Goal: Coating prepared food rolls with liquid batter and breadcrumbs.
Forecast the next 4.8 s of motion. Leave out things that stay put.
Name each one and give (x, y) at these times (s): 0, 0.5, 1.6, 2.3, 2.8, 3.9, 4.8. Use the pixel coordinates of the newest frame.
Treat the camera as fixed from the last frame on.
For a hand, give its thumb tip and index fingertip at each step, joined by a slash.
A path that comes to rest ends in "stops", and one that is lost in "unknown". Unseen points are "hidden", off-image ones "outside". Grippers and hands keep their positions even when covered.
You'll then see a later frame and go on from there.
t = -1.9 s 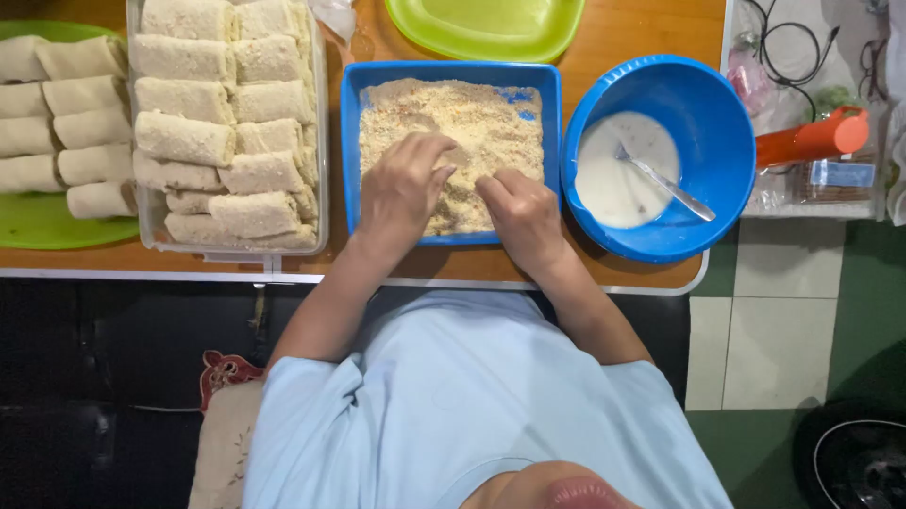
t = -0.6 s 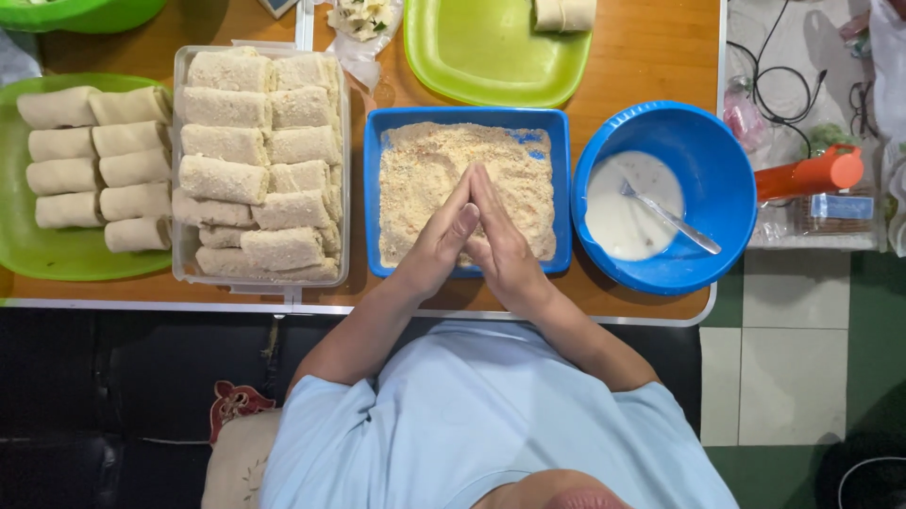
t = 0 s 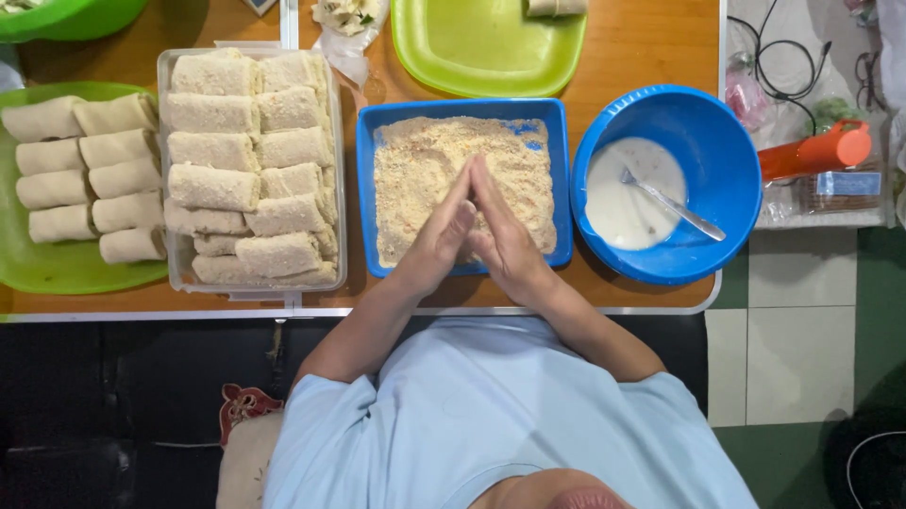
left hand: (465, 209)/(471, 158) (475, 209)/(478, 198) (477, 208)/(472, 200) (467, 229)/(477, 164) (476, 221)/(472, 165) (451, 217)/(455, 216) (479, 200)/(452, 218)
right hand: (467, 235)/(479, 165) (499, 192)/(496, 182) (485, 209)/(488, 202) (475, 217)/(466, 173) (481, 209)/(485, 163) (512, 221)/(504, 224) (477, 207)/(507, 219)

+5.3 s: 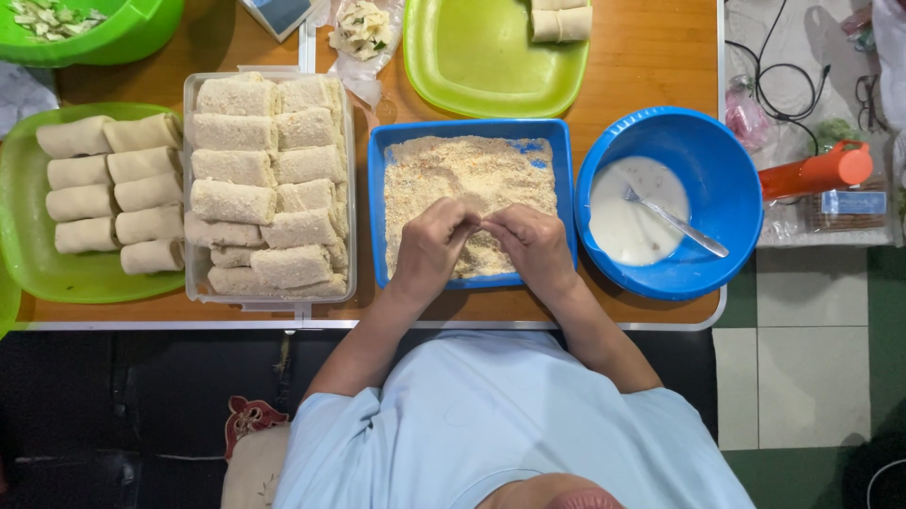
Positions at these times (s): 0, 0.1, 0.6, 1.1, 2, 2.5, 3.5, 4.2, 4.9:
left hand: (479, 222)/(475, 221) (479, 222)/(484, 209) (461, 234)/(464, 175) (441, 205)/(466, 173) (470, 211)/(460, 160) (441, 215)/(473, 186) (484, 230)/(477, 190) (480, 227)/(477, 212) (462, 215)/(471, 194)
right hand: (485, 227)/(490, 221) (489, 225)/(488, 209) (494, 226)/(480, 190) (442, 291)/(441, 216) (501, 234)/(494, 219) (463, 248)/(480, 180) (505, 219)/(490, 209) (469, 245)/(463, 229) (500, 225)/(502, 213)

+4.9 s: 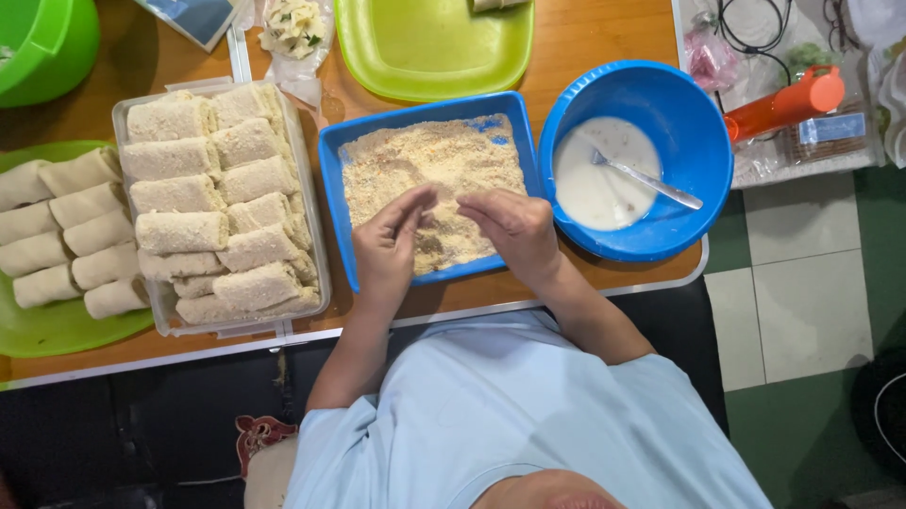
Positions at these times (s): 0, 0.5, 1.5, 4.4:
metal fork: (648, 180) (648, 180) (648, 180) (643, 149)
pale uncoated food roll: (498, 4) (498, 4) (498, 4) (649, 73)
left hand: (422, 208)/(427, 185) (361, 204)/(411, 163) (406, 210)/(438, 159) (650, 73)/(653, 75)
right hand: (463, 213)/(463, 200) (408, 273)/(394, 201) (471, 223)/(449, 206) (678, 172)/(660, 158)

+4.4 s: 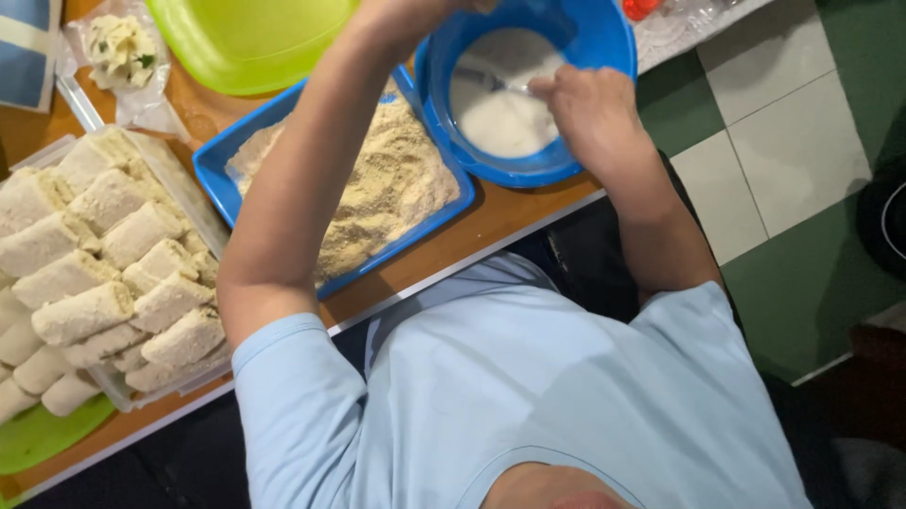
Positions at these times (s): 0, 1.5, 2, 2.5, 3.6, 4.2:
metal fork: (520, 88) (556, 104) (545, 136) (545, 161) (555, 87) (602, 91)
pale uncoated food roll: (484, 6) hidden hidden hidden (514, 56) (500, 92)
right hand: (560, 103)/(537, 94) (585, 104)/(574, 101) (580, 144)/(567, 138) (588, 167)/(566, 164) (582, 106)/(552, 96) (629, 106)/(633, 105)

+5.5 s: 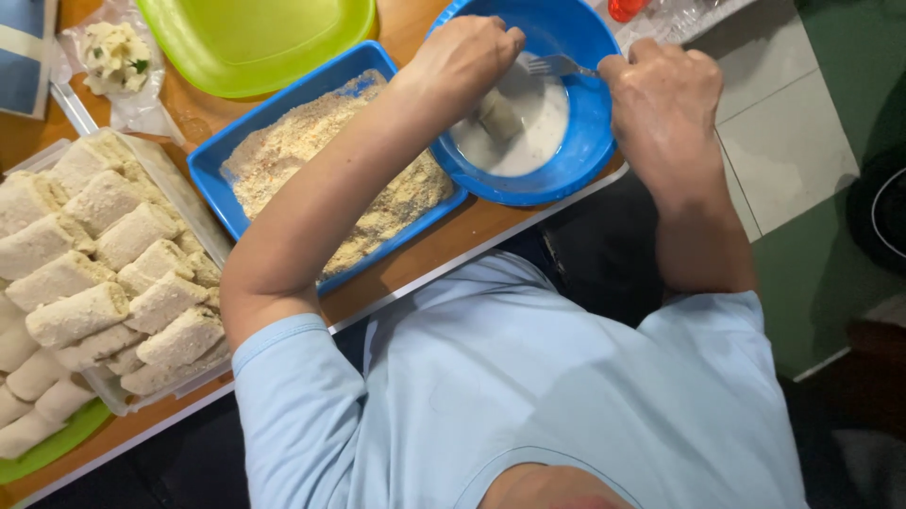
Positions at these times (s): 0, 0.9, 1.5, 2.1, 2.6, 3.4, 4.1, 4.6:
metal fork: (586, 71) (555, 124) (576, 77) (568, 49) (565, 54) stops
pale uncoated food roll: (497, 115) (492, 128) (508, 83) (504, 76) stops
left hand: (487, 56)/(504, 43) (456, 31)/(479, 24) (454, 25)/(474, 23) (461, 25)/(467, 25) (462, 22)/(466, 22) (462, 23)/(467, 23) (460, 27)/(467, 24) outside
right hand: (631, 84)/(619, 80) (596, 132)/(577, 122) (616, 85)/(604, 81) (610, 52)/(596, 52) (605, 49)/(597, 47) (607, 53)/(599, 52) (607, 55)/(601, 55) (612, 60)/(600, 56)

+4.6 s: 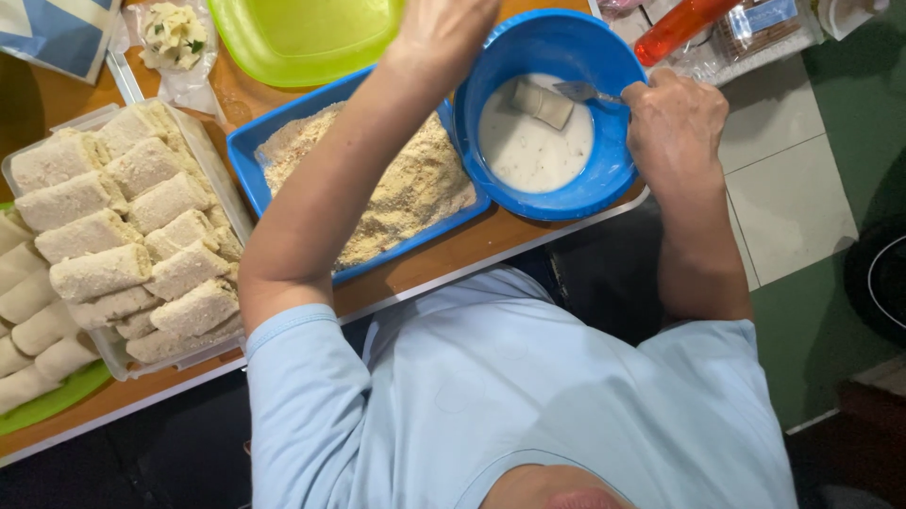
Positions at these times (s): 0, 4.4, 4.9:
metal fork: (606, 96) (600, 119) (626, 120)
pale uncoated food roll: (542, 103) (520, 130) (531, 128)
right hand: (647, 104)/(636, 99) (628, 127)/(636, 125) (662, 128)/(655, 121)

